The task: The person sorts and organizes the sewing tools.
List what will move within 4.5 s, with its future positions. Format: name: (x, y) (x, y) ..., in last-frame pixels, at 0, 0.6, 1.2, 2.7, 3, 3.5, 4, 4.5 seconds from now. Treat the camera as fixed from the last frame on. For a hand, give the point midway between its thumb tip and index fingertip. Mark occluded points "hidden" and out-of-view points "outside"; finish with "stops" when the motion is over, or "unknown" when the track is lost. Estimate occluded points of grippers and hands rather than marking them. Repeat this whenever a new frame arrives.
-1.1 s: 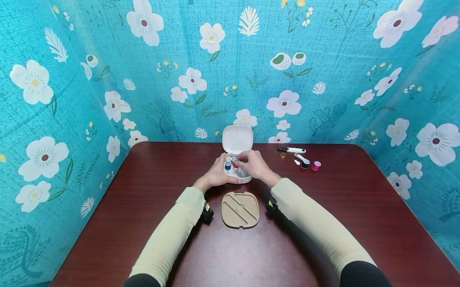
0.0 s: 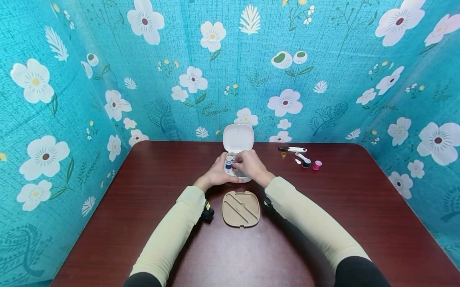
right hand: (237, 164) (239, 164) (241, 167) (263, 172) (272, 172) (283, 174) (294, 174) (310, 172)

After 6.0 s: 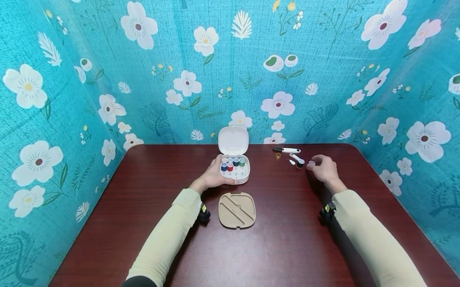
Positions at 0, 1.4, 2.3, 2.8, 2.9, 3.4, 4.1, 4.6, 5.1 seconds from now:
pink thread spool: (310, 165) (300, 171) (287, 169) (275, 167) (274, 167) (265, 166) (253, 167) (246, 166) (240, 165)
right hand: (315, 162) (306, 168) (292, 165) (281, 163) (279, 163) (270, 161) (257, 163) (249, 162) (244, 161)

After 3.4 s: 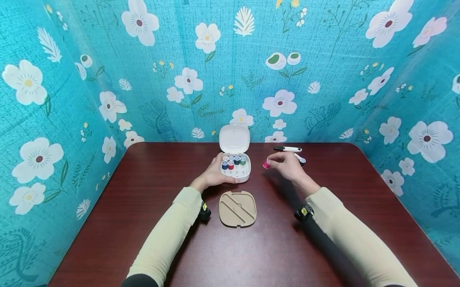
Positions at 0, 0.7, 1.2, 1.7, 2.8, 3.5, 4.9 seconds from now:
pink thread spool: (267, 165) (254, 166) (247, 164) (241, 164) (237, 165) stops
right hand: (272, 160) (258, 162) (250, 160) (245, 159) (240, 164) (239, 164) (253, 168)

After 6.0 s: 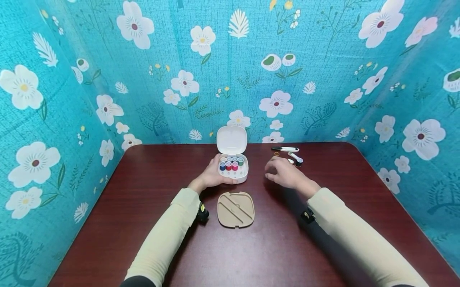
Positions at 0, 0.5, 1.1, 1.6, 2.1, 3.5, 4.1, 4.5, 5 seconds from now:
black thread spool: (299, 163) (299, 163) (299, 163) (299, 163) (299, 162) (294, 166) (283, 164) (277, 163) (270, 162)
right hand: (270, 174) (283, 168) (300, 164) (305, 161) (305, 159) (300, 161) (289, 160) (284, 160) (276, 158)

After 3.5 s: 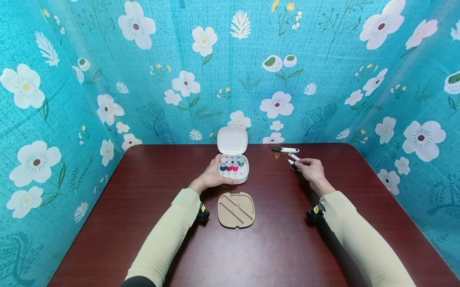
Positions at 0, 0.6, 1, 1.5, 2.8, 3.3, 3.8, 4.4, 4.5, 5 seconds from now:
black thread spool: (294, 167) (284, 165) (278, 164) (270, 163) (249, 163) (244, 163) (242, 165) stops
right hand: (301, 162) (290, 160) (284, 161) (276, 159) (255, 160) (247, 160) (246, 162) stops

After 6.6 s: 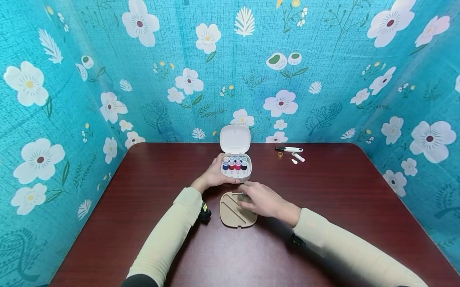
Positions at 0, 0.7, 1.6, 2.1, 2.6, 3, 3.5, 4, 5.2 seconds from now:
tan plastic insert tray: (239, 210) (239, 210) (241, 210) (253, 205) (262, 197) (266, 189) (267, 181) (263, 175) (254, 168)
right hand: (241, 199) (238, 209) (241, 209) (253, 204) (263, 196) (268, 189) (269, 180) (266, 174) (257, 167)

